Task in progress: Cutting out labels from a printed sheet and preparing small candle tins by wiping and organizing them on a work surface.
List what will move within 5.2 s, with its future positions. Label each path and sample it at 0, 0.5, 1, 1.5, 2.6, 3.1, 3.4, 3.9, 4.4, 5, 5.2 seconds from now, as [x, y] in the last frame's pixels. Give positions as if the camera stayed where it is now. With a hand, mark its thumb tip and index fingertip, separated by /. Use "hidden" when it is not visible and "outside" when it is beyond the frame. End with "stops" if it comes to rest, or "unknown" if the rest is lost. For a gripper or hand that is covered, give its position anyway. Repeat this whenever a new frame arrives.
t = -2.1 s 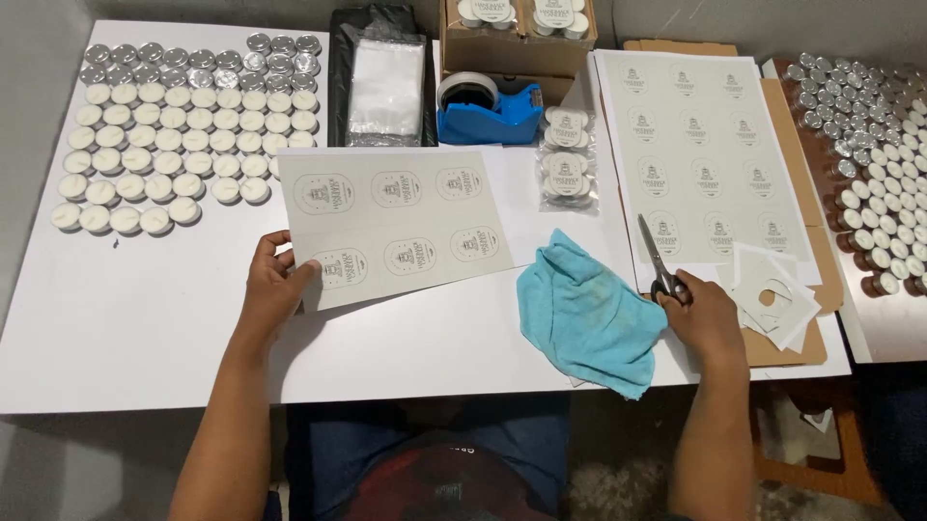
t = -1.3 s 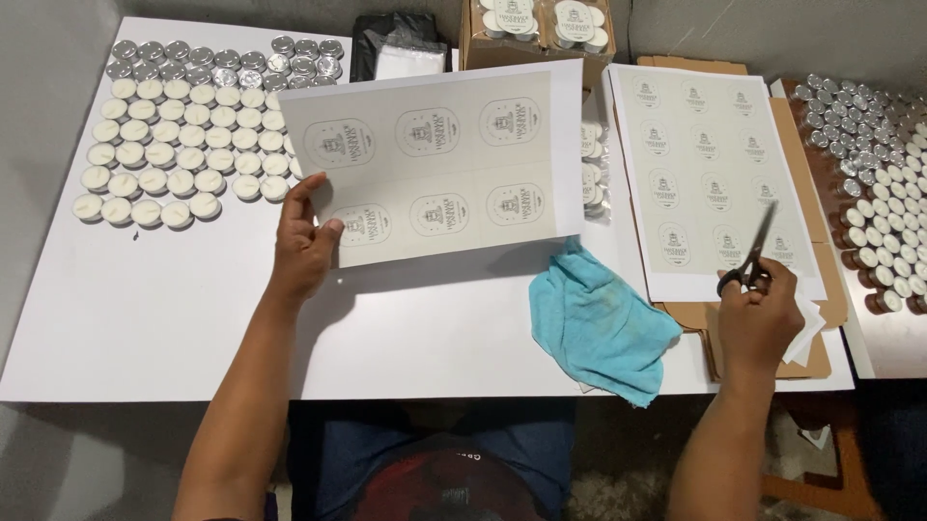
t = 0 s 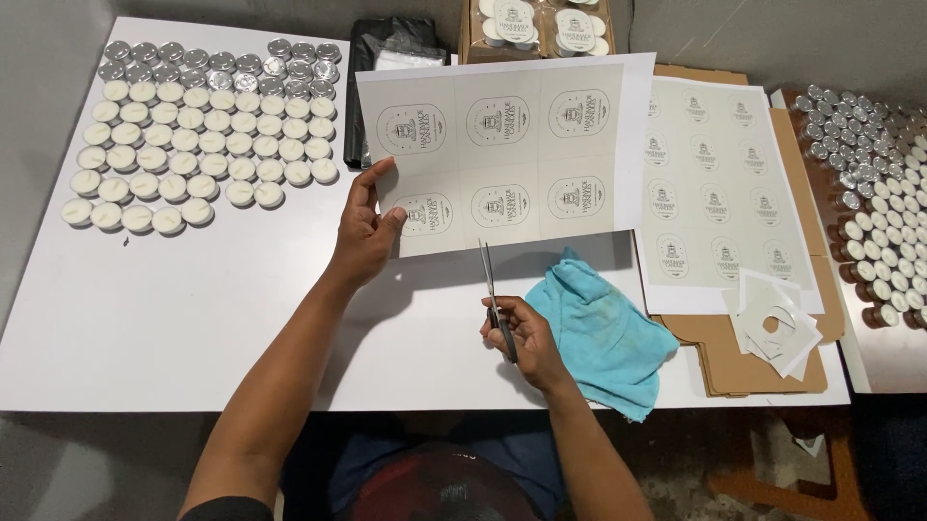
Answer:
printed label sheet with large oval labels: [504, 156] [497, 148] [515, 178] [517, 177] [513, 177] [520, 180] [527, 199] [529, 195] [533, 200] [535, 211] [533, 210]
left hand: [399, 208]/[388, 164] [393, 205]/[380, 158] [410, 229]/[400, 181] [413, 232]/[402, 184] [409, 231]/[399, 186] [414, 237]/[403, 190] [424, 251]/[414, 200] [423, 249]/[413, 199] [431, 255]/[421, 203] [438, 268]/[430, 212] [437, 268]/[429, 211]
right hand: [488, 332]/[485, 303] [480, 327]/[476, 305] [477, 321]/[472, 296] [475, 321]/[474, 296] [471, 327]/[488, 296] [477, 331]/[504, 271] [484, 325]/[505, 271] [479, 326]/[503, 273] [482, 325]/[499, 276] [485, 322]/[495, 288] [485, 321]/[495, 287]

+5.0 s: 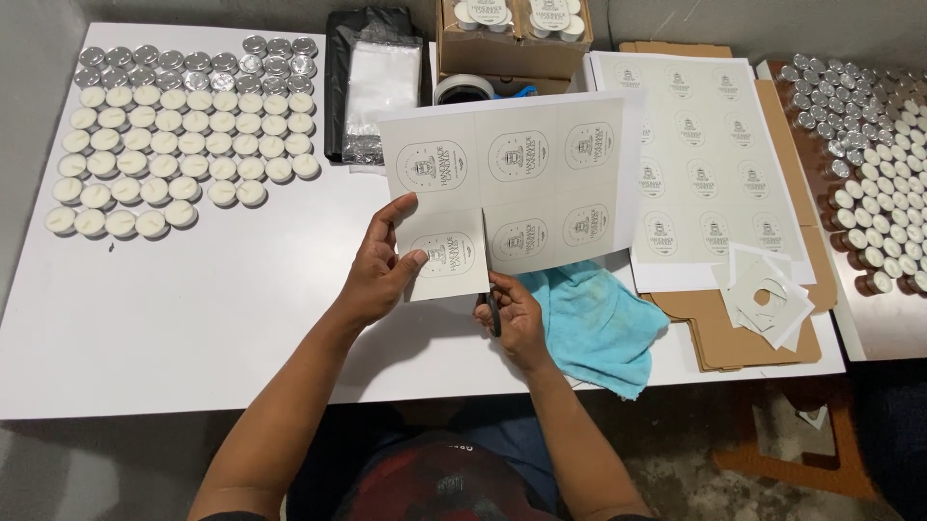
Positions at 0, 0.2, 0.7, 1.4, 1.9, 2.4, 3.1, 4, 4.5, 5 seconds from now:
printed label sheet with large oval labels: [517, 194] [515, 193] [509, 191] [480, 207] [451, 212] [401, 100] [421, 113] [440, 131] stops
black-handled scissors: [490, 282] [489, 283] [486, 281] [479, 300] [477, 314] [500, 298] [473, 293] [475, 290] stops
left hand: [423, 256]/[412, 200] [422, 256]/[411, 200] [421, 254]/[408, 199] [399, 159]/[406, 156] [358, 224]/[375, 205] [363, 204]/[344, 173] [380, 204]/[364, 177] [396, 219]/[383, 193] stops
right hand: [475, 308]/[484, 274] [475, 307]/[484, 273] [473, 306]/[482, 274] [476, 326]/[479, 291] [483, 344]/[475, 312] [492, 333]/[485, 292] [468, 319]/[460, 292] stops

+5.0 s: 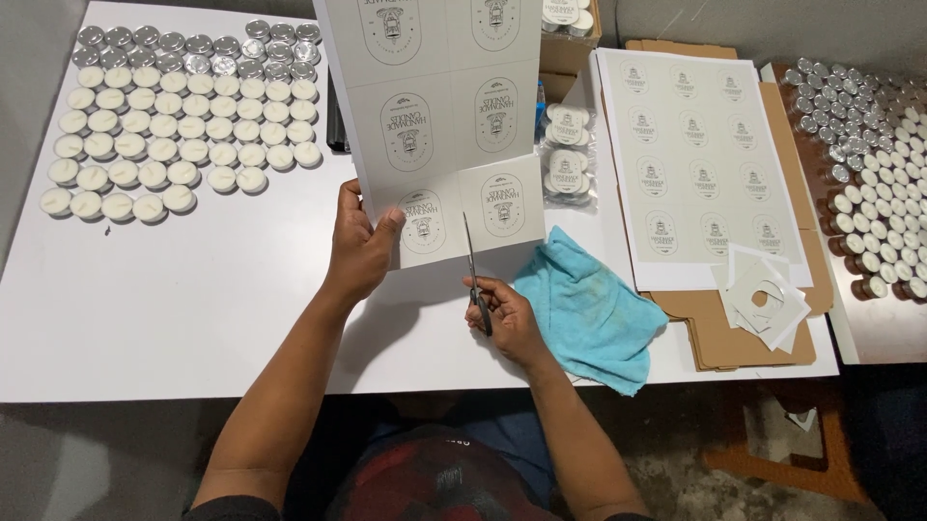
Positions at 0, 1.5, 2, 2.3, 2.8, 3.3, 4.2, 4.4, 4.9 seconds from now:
printed label sheet with large oval labels: [445, 123] [462, 137] [482, 147] [476, 147] [471, 145] [413, 112] [534, 143] [672, 120] [687, 214]
black-handled scissors: [474, 279] [484, 284] [495, 286] [492, 284] [491, 282] [508, 286] [635, 142] [774, 141] [765, 197]
single square candle label: hidden hidden [543, 243] [540, 241] [537, 244] [519, 255] [519, 255] [519, 255] [541, 264]
left hand: [403, 209]/[388, 180] [418, 225]/[408, 196] [430, 239]/[424, 207] [430, 238]/[423, 206] [427, 234]/[418, 203] [384, 206]/[372, 176] [421, 233]/[425, 215] [443, 236]/[446, 223] [498, 256]/[547, 230]
right hand: [465, 310]/[467, 281] [471, 305]/[478, 280] [478, 301]/[492, 286] [476, 300]/[493, 290] [474, 300]/[487, 290] [499, 312]/[498, 287] [582, 166]/[614, 144] [722, 155]/[740, 127] [739, 215]/[763, 200]

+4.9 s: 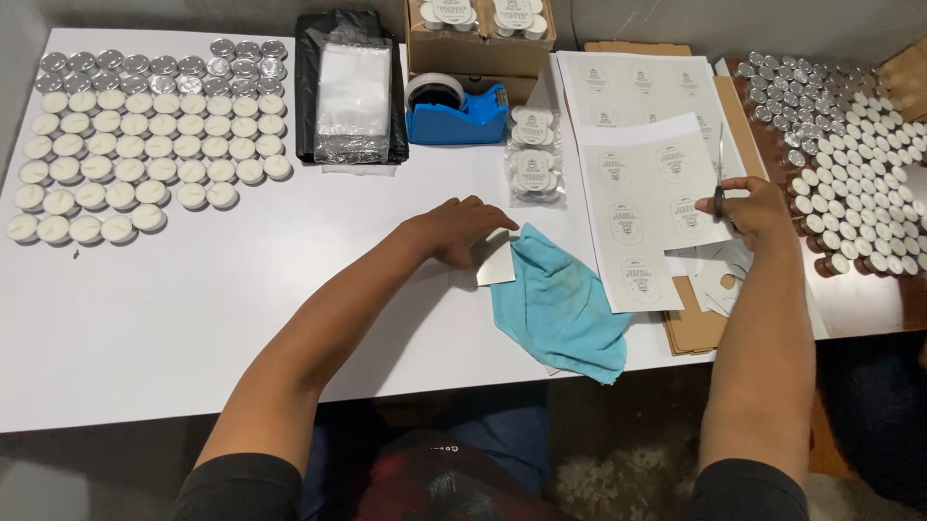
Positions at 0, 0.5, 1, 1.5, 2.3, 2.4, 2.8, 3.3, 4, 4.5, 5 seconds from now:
printed label sheet with large oval labels: [652, 207] [626, 211] stops
black-handled scissors: [720, 185] [678, 145] [461, 232] [416, 265] [422, 259] [422, 259] [422, 259] [424, 257] stops
single square candle label: [495, 259] [441, 243] [364, 182] [308, 155] [354, 175] [353, 176] [349, 174] stops
left hand: [468, 258]/[514, 230] [408, 237]/[416, 224] [368, 216]/[365, 214] [351, 221]/[332, 179] [375, 237]/[358, 195] [376, 237]/[360, 196] [377, 238]/[360, 193] [375, 236]/[358, 190] [380, 243]/[364, 194] stops
right hand: [697, 204]/[719, 189] [645, 168]/[673, 152] [440, 263]/[453, 230] [407, 292]/[412, 271] [413, 286]/[414, 265] [413, 285]/[414, 264] [414, 284]/[415, 261] [413, 286]/[416, 262] [413, 282]/[421, 256] [417, 280]/[436, 253] [416, 279]/[441, 259]

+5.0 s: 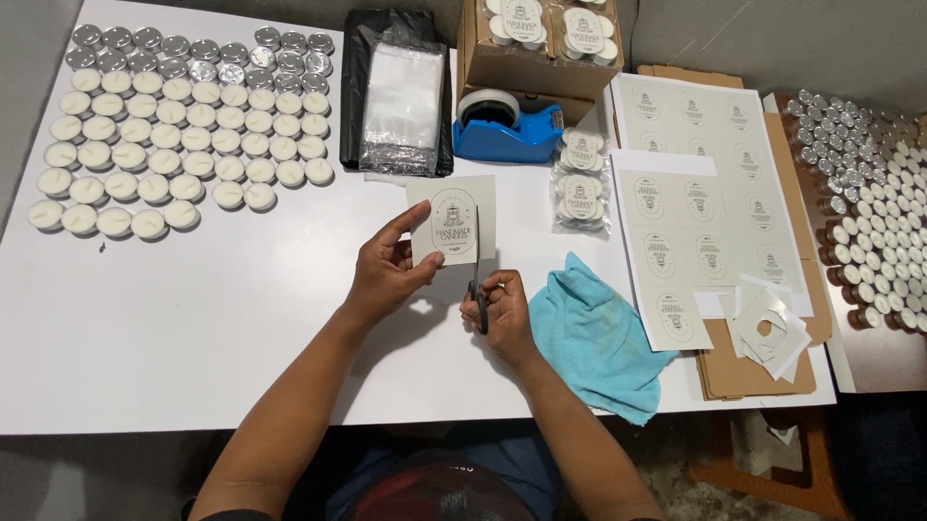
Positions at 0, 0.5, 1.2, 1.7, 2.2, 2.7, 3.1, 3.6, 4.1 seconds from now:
black-handled scissors: [477, 275] [476, 273] [483, 271] [486, 272] [486, 270] [486, 271] [501, 269] stops
single square candle label: [452, 221] [451, 221] [459, 226] [463, 231] [463, 230] [463, 231] [474, 249] stops
left hand: [436, 262]/[423, 209] [433, 262]/[421, 211] [441, 266]/[431, 213] [443, 269]/[436, 216] [443, 272]/[436, 220] [443, 269]/[437, 216] [449, 285]/[452, 230] stops
right hand: [462, 303]/[487, 284] [462, 300]/[488, 291] [466, 297]/[495, 289] [474, 293]/[502, 286] [471, 293]/[501, 289] [468, 299]/[487, 257] [494, 297]/[499, 261] [495, 296]/[497, 255] [493, 292]/[495, 253]

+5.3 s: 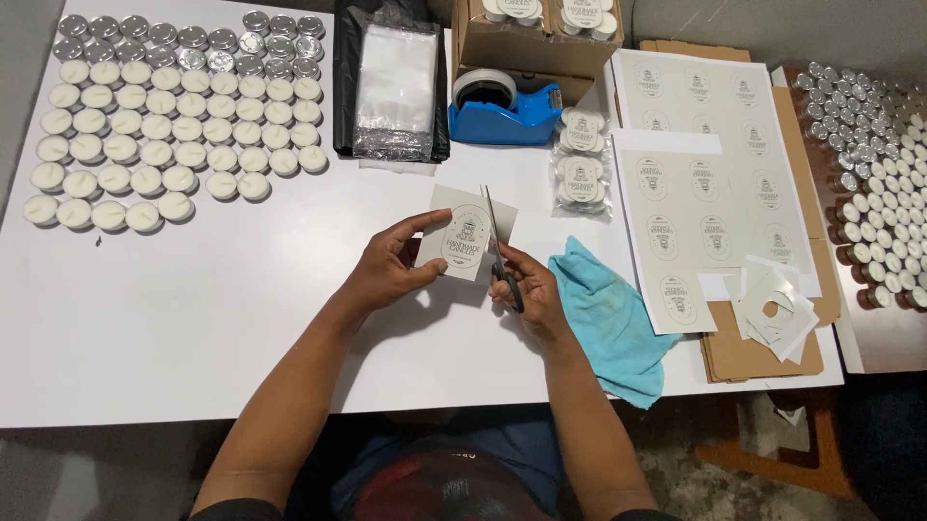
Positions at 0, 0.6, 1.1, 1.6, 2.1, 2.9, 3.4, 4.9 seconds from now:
single square candle label: [465, 236] [461, 235] [456, 225] [455, 221] [450, 221] [443, 221] [449, 224] [440, 230]
left hand: [443, 267]/[449, 215] [437, 269]/[444, 216] [434, 250]/[416, 183] [430, 236]/[424, 190] [430, 240]/[425, 190] [416, 226]/[410, 188] [427, 226]/[423, 204] [422, 232]/[419, 200]

